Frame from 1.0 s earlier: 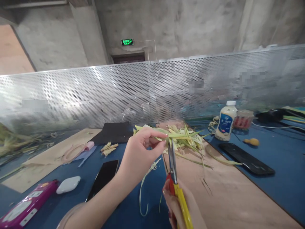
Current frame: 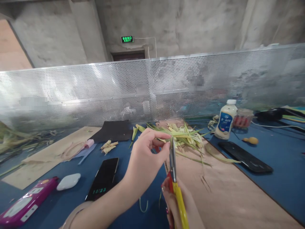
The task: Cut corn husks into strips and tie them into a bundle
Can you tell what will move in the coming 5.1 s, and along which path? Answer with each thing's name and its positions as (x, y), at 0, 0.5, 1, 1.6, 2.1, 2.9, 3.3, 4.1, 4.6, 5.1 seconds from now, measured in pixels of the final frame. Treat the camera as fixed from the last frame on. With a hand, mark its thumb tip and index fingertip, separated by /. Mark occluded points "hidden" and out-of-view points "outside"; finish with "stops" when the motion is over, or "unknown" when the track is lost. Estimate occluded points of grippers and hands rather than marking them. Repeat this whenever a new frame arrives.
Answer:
wide pale green corn husk: (162, 140) (162, 140) (162, 141) (162, 141) (162, 142) (163, 142) (164, 135) stops
left hand: (168, 144)/(171, 140) (168, 144)/(171, 139) (168, 144)/(172, 140) (168, 146)/(173, 141) (169, 145)/(172, 141) (169, 146)/(173, 142) (170, 147)/(174, 142) (171, 150)/(176, 145) stops
right hand: (170, 174)/(165, 186) (171, 172)/(164, 183) (163, 182)/(162, 182) (163, 176)/(162, 184) (161, 183)/(165, 187) (158, 182)/(161, 192) (159, 181)/(159, 192) (154, 181)/(152, 187) (157, 182)/(153, 188) (157, 183)/(154, 188)

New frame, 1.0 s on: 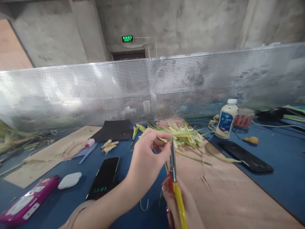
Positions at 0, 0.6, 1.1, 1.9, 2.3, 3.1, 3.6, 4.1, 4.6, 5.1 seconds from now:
wide pale green corn husk: (162, 140) (163, 140) (163, 141) (164, 141) (164, 134) (165, 134) (166, 134) stops
left hand: (169, 143)/(172, 140) (169, 145)/(173, 141) (169, 145)/(173, 141) (169, 145)/(174, 141) (170, 146)/(175, 142) (171, 149)/(177, 144) (171, 149)/(177, 145) (171, 149)/(177, 144) (172, 151)/(179, 146) (173, 153)/(181, 148)
right hand: (163, 181)/(162, 181) (164, 175)/(162, 183) (162, 182)/(165, 186) (159, 181)/(161, 191) (160, 180)/(159, 191) (155, 180)/(152, 186) (158, 181)/(154, 187) (157, 182)/(154, 187) (156, 181)/(151, 187) (159, 171)/(154, 184)

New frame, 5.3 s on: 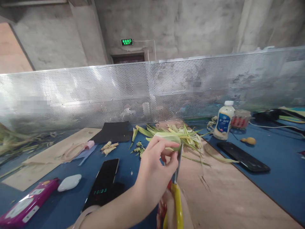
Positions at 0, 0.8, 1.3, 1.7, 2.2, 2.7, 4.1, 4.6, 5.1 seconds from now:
wide pale green corn husk: (168, 137) (169, 139) (170, 143) (170, 143) (171, 145) (168, 149) (174, 126) (176, 124) (180, 124)
red and yellow scissors: (174, 179) (176, 179) (179, 180) (180, 179) (181, 178) (188, 176) (182, 179) stops
left hand: (173, 154)/(180, 149) (174, 157)/(183, 152) (176, 160)/(185, 155) (176, 160)/(186, 155) (176, 162)/(187, 158) (173, 154)/(180, 149) (179, 162)/(185, 140) (181, 163)/(186, 140) (182, 164)/(188, 141)
right hand: (159, 173)/(154, 186) (155, 171)/(154, 180) (165, 184)/(161, 177) (165, 181)/(162, 175) (163, 176)/(160, 173) (175, 176)/(171, 187) (160, 177)/(160, 185) (161, 175)/(156, 184) (166, 181)/(160, 188)

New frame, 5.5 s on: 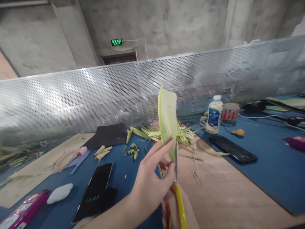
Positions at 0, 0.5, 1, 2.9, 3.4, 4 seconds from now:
wide pale green corn husk: (168, 123) (170, 123) (171, 125) (196, 152) (183, 160) (182, 164)
red and yellow scissors: (176, 179) (176, 181) (177, 181) hidden hidden (204, 154)
left hand: (170, 165)/(175, 141) (171, 167)/(175, 142) (173, 167)/(177, 143) (176, 177)/(179, 174) (183, 166)/(191, 167) (185, 183)/(170, 146)

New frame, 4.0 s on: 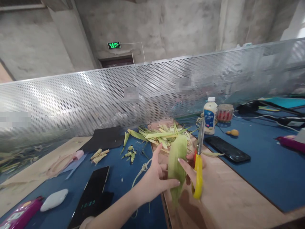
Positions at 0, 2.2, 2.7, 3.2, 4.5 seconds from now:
wide pale green corn husk: (177, 165) (134, 126) (131, 123) stops
red and yellow scissors: (199, 155) hidden (162, 182) stops
left hand: (180, 184)/(166, 148) (148, 144)/(141, 122) stops

